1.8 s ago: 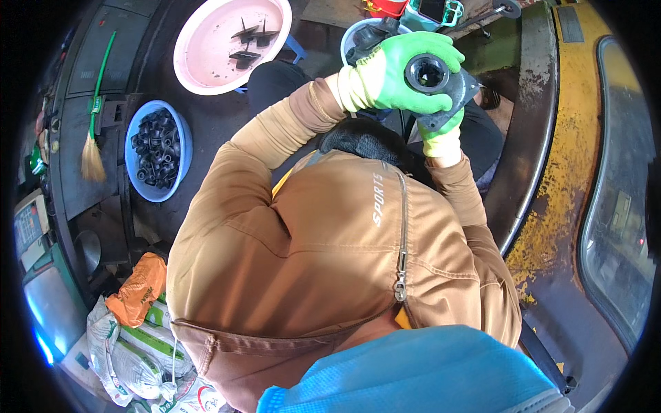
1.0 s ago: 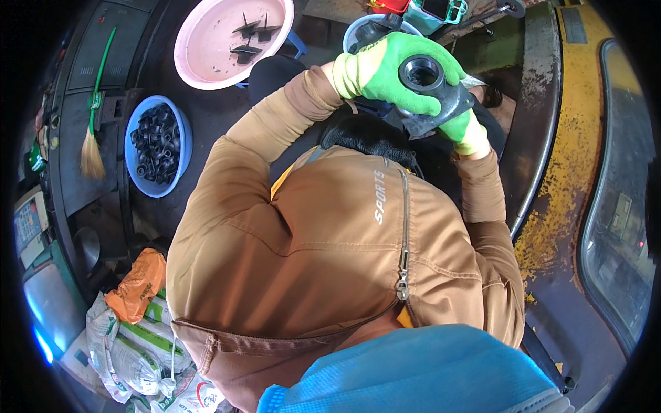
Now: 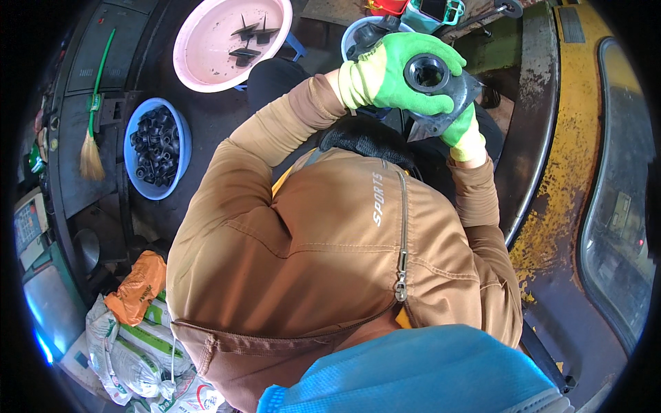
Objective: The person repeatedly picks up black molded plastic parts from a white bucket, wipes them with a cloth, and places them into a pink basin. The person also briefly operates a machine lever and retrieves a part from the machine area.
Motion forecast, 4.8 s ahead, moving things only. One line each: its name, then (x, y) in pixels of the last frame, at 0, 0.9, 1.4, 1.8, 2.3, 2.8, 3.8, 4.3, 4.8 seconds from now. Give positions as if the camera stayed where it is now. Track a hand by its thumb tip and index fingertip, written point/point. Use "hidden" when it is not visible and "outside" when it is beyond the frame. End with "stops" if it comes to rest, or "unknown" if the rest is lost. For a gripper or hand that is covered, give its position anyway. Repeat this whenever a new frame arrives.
black plastic speaker horn: (437, 86) (449, 69) (438, 83) (433, 95) (439, 73) (432, 92) (433, 76) (422, 99) (379, 10)
left hand: (442, 103)/(457, 71) (443, 97)/(453, 37) (446, 103)/(459, 72) (434, 121)/(456, 94) (450, 99)/(460, 60) (441, 113)/(458, 80) (442, 94)/(451, 54) (424, 122)/(451, 93) (407, 27)/(412, 10)
right hand: (410, 104)/(415, 74) (424, 80)/(437, 55) (409, 93)/(417, 60) (407, 115)/(409, 77) (417, 84)/(433, 52) (397, 123)/(412, 65) (409, 70)/(412, 54) (403, 122)/(398, 84) (432, 57)/(417, 71)

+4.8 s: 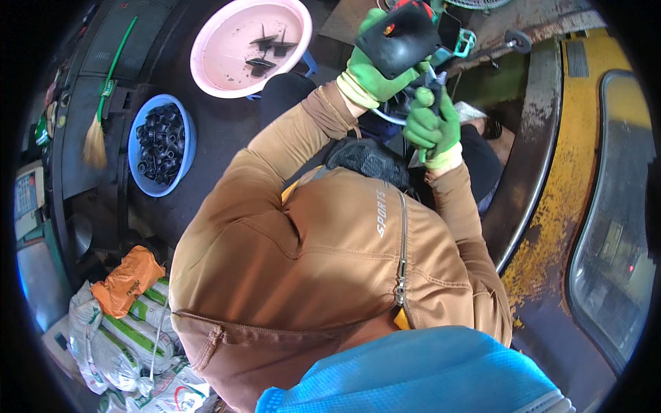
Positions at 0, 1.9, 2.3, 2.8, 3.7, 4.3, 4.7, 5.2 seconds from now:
black plastic speaker horn: hidden (379, 88) (408, 84) (425, 87) (439, 111) (427, 134) (443, 105) (433, 116)
green-handled trimming knife: (432, 112) (447, 117) (440, 115) (425, 138) hidden hidden hidden hidden
left hand: (422, 59)/(429, 42) (366, 93)/(375, 75) (408, 97)/(406, 68) (436, 107)/(442, 71) (443, 132)/(458, 100) (413, 158)/(445, 141) (451, 119)/(458, 84) (436, 133)/(455, 110)
right hand: (442, 89)/(427, 102) (456, 107)/(437, 103) (451, 98)/(435, 94) (443, 102)/(430, 86) (413, 128)/(422, 87) (411, 147)/(409, 115) (417, 106)/(431, 83) (412, 133)/(415, 94)

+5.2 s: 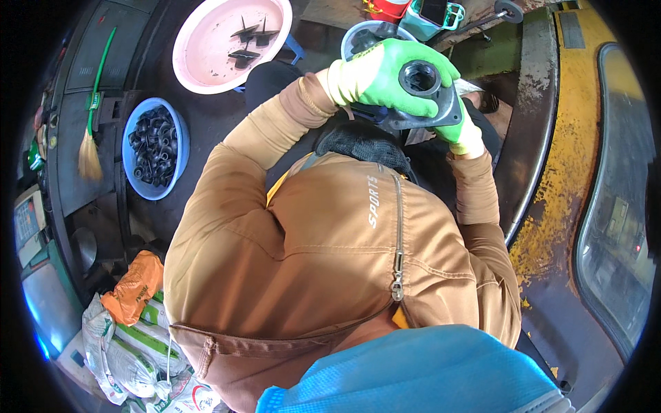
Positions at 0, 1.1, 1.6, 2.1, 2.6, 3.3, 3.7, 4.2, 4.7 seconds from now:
black plastic speaker horn: (422, 91) (434, 86) (424, 97) (442, 83) (435, 104) (374, 4) (328, 7) (220, 151) hidden
green-handled trimming knife: hidden hidden hidden hidden hidden (448, 71) (416, 81) (419, 90) (425, 82)
left hand: (428, 109)/(445, 84) (440, 108)/(455, 78) (412, 119)/(452, 101) (449, 101)/(456, 67) (433, 132)/(458, 107) (401, 11)/(401, 2) outside/(337, 1) (214, 147)/(210, 146) (159, 82)/(161, 72)
right hand: (402, 111)/(402, 70) (404, 105)/(408, 66) (410, 106)/(407, 68) (416, 75)/(422, 55) (409, 129)/(408, 93) (455, 57)/(436, 58) (404, 75)/(416, 70) (409, 92)/(415, 87) (421, 95)/(418, 84)

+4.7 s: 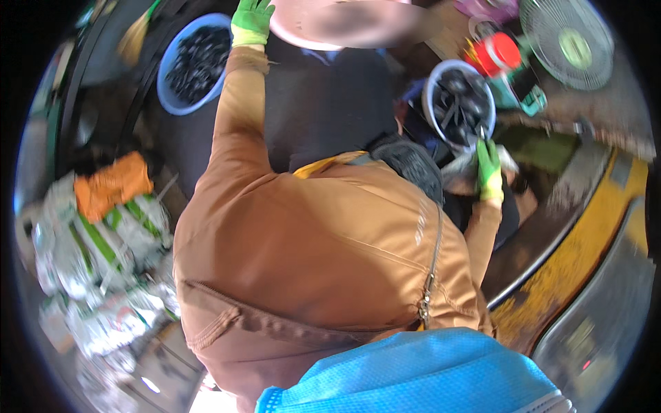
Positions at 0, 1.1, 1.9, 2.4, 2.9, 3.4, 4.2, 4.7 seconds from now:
black plastic speaker horn: hidden (487, 112) (507, 161) (491, 178) (518, 160) (515, 168) (520, 158) (513, 168)
left hand: (252, 2)/outside (485, 122)/(489, 92) (504, 179)/(526, 162) (476, 193)/(506, 194) (517, 175)/(535, 152) (508, 184)/(529, 169) (519, 181)/(541, 155) (510, 188)/(532, 168)
right hand: (475, 152)/(477, 141) (486, 142)/(488, 140) (479, 150)/(499, 133) (456, 169)/(473, 141) (494, 140)/(510, 129) (478, 165)/(497, 143) (499, 144)/(517, 131) (482, 159)/(504, 136)

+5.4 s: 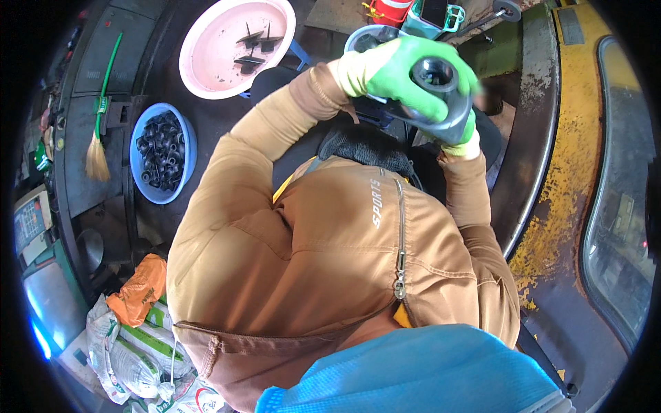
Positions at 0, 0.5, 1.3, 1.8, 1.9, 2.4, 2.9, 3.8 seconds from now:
black plastic speaker horn: (434, 93) (436, 82) (440, 69) (431, 101) (429, 107) (362, 4) (205, 92) hidden
green-handled trimming knife: hidden hidden hidden hidden hidden (446, 64) (431, 78) (457, 75)
left hand: (436, 123)/(464, 98) (445, 106)/(457, 72) (437, 92)/(455, 48) (437, 126)/(455, 96) (430, 132)/(453, 104) (391, 26)/(389, 6) (213, 87)/(206, 78) (306, 39)/(316, 29)
right hand: (407, 103)/(416, 74) (405, 103)/(414, 62) (410, 80)/(427, 51) (406, 118)/(413, 76) (409, 123)/(410, 82) (460, 49)/(432, 56) (423, 76)/(427, 72) (452, 70)/(446, 69)

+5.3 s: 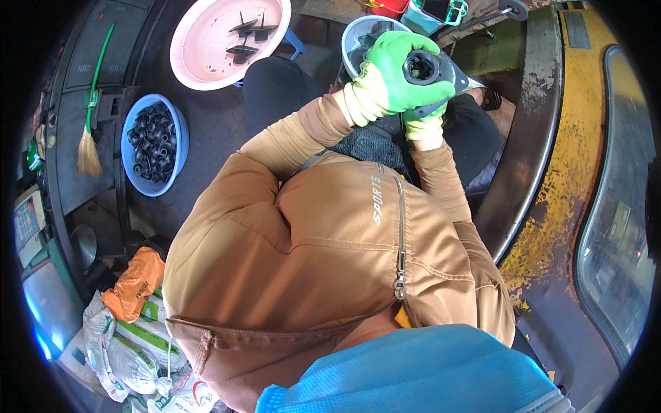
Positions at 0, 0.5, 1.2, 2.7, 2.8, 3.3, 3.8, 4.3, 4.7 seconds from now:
black plastic speaker horn: (431, 76) (423, 91) (432, 76) (331, 68) (331, 68) (341, 51) (340, 36) (340, 38) (368, 43)
yellow sliding machine door with window: (601, 212) (601, 212) (601, 212) (632, 154) (635, 140) hidden hidden hidden hidden
left hand: (445, 92)/(434, 60) (431, 105)/(445, 79) (443, 101)/(450, 60) (325, 50)/(349, 55) (324, 50)/(348, 54) (323, 29)/(359, 27) (328, 24)/(350, 26) (326, 20)/(349, 24) (356, 21)/(381, 34)
right hand: (404, 74)/(414, 54) (395, 110)/(406, 70) (408, 82)/(421, 56) (619, 303)/(622, 296) (628, 277)/(630, 271) unknown

